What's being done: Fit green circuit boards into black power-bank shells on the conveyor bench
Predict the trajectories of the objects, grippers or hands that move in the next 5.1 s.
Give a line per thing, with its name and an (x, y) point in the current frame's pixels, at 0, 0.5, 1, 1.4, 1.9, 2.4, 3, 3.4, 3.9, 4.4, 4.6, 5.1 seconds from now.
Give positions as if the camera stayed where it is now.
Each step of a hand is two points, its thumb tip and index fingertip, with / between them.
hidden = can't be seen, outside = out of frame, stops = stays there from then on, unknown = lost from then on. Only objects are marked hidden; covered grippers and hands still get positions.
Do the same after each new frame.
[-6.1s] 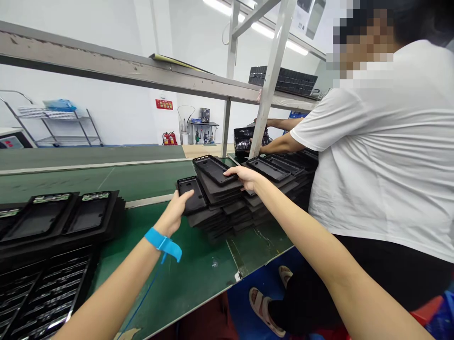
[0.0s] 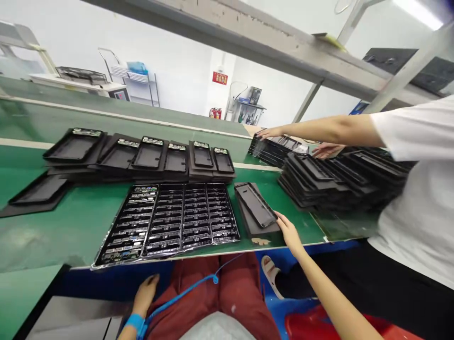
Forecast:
black power-bank shell: (255, 205) (255, 206) (239, 207) (239, 206) (248, 211) (252, 233) (252, 249) (250, 249) (248, 248) (252, 246) (256, 229) (243, 213)
stack of black shells and foam sheets: (256, 215) (255, 215) (239, 215) (238, 213) (245, 215) (247, 236) (246, 252) (245, 253) (244, 252) (249, 250) (255, 235) (244, 220)
black slotted plastic tray: (170, 220) (173, 222) (150, 227) (156, 225) stops
left hand: (171, 276)/(168, 269) (228, 248)/(226, 223) (206, 252)/(207, 230) (235, 206)/(228, 202) (241, 214)/(233, 204) (244, 230)/(237, 215) (234, 212)/(230, 200) (231, 215)/(229, 204) (228, 219)/(227, 210) (240, 226)/(234, 218) (237, 226)/(228, 216) (237, 216)/(226, 204)
right hand: (275, 217)/(273, 212) (276, 209)/(267, 201) (258, 214)/(255, 204) (247, 211)/(250, 199) (259, 208)/(258, 195) (255, 223)/(255, 213) (253, 234)/(246, 222) (250, 236)/(247, 223) (250, 232)/(247, 222) (254, 233)/(253, 225) (257, 221)/(256, 215) (248, 208)/(248, 198)

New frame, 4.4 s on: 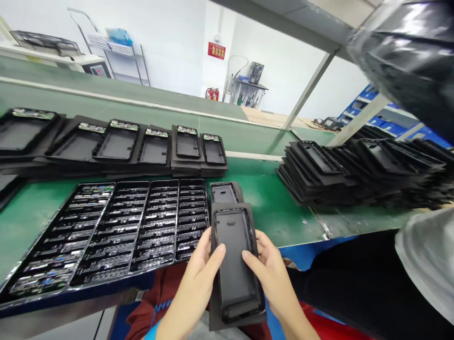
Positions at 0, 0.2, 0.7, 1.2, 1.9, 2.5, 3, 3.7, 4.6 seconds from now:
black power-bank shell: (238, 263) (246, 239) (232, 215) (233, 216) (228, 210) stops
stack of black shells and foam sheets: (235, 266) (244, 244) (233, 222) (233, 223) stops
green circuit board: hidden hidden hidden hidden hidden hidden (66, 205) (162, 240) (226, 238)
left hand: (224, 240)/(220, 223) (220, 238)/(213, 219) (223, 221)/(213, 203) (225, 221)/(211, 202) (199, 231)/(196, 207) (159, 249)/(151, 225) (161, 248)/(150, 225) (145, 255)/(141, 235) (202, 252)/(222, 238)
right hand: (241, 248)/(242, 232) (247, 230)/(247, 218) (238, 210)/(239, 196) (239, 209)/(238, 199) (250, 199)/(250, 189) (57, 224)/(65, 213) (54, 215)/(64, 206) (158, 247)/(165, 228) (231, 240)/(230, 242)

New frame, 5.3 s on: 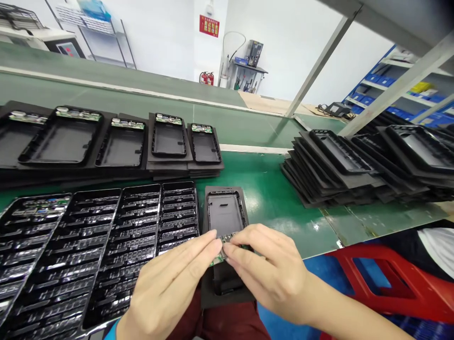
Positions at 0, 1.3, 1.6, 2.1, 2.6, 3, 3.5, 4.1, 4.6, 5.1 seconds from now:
black power-bank shell: (228, 230) (228, 230) (228, 230) (231, 244) (231, 244) (230, 243) (230, 243) (230, 243) (229, 241) (229, 239)
green circuit board: (223, 249) (219, 237) (221, 237) (222, 202) stops
left hand: (195, 264)/(214, 246) (196, 246)/(212, 230) (204, 242)/(216, 226) (219, 248)/(205, 210) (216, 250)/(208, 213) (213, 248)/(207, 212) stops
right hand: (235, 255)/(224, 252) (223, 238)/(216, 239) (224, 237)/(221, 238) (228, 203)/(226, 208) (225, 202)/(224, 206) (226, 202)/(225, 206) (228, 202)/(227, 205) (226, 202)/(224, 205) stops

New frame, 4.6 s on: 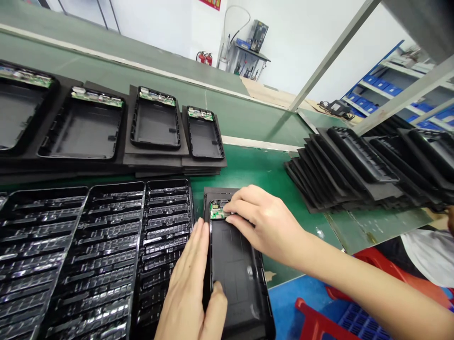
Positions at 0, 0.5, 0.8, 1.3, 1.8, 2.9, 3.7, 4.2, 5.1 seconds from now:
black power-bank shell: (237, 269) (236, 266) (237, 267) (246, 276) hidden hidden hidden hidden hidden
green circuit board: (225, 210) (226, 210) (231, 210) (236, 211) (234, 265) hidden hidden hidden hidden
left hand: (211, 278)/(209, 229) (211, 278)/(211, 229) (213, 278)/(213, 229) (218, 285)/(217, 234) unknown
right hand: (230, 213)/(226, 217) (233, 213)/(227, 218) (233, 214)/(231, 206) (238, 220)/(236, 204) (234, 288)/(231, 246) unknown

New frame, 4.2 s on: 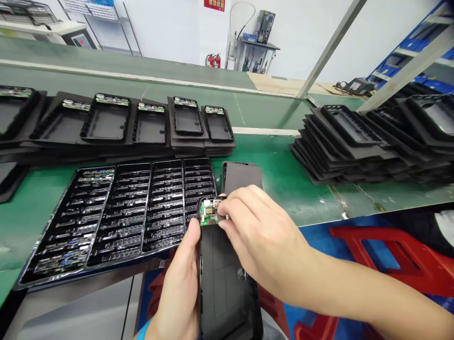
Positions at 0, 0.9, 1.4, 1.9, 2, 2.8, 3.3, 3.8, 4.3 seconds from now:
black power-bank shell: (227, 274) (225, 272) (227, 269) (230, 264) (228, 265) (227, 262) (219, 262) (220, 256) (226, 254)
green circuit board: (215, 212) (218, 211) (221, 213) (225, 210) (226, 213) (220, 209) (216, 210) (220, 207) (221, 209)
left hand: (203, 223)/(217, 207) (201, 224)/(212, 205) (208, 220)/(215, 207) (212, 217)/(222, 206) (213, 216)/(229, 212) (206, 215)/(230, 214) (217, 220)/(212, 203) (213, 212)/(211, 200) (215, 215)/(214, 202)
right hand: (230, 219)/(219, 220) (237, 220)/(223, 227) (240, 219)/(225, 226) (243, 218)/(232, 222) (244, 220)/(231, 223) (233, 211)/(225, 214) (226, 217)/(221, 224) (234, 216)/(237, 198) (237, 209)/(235, 209)

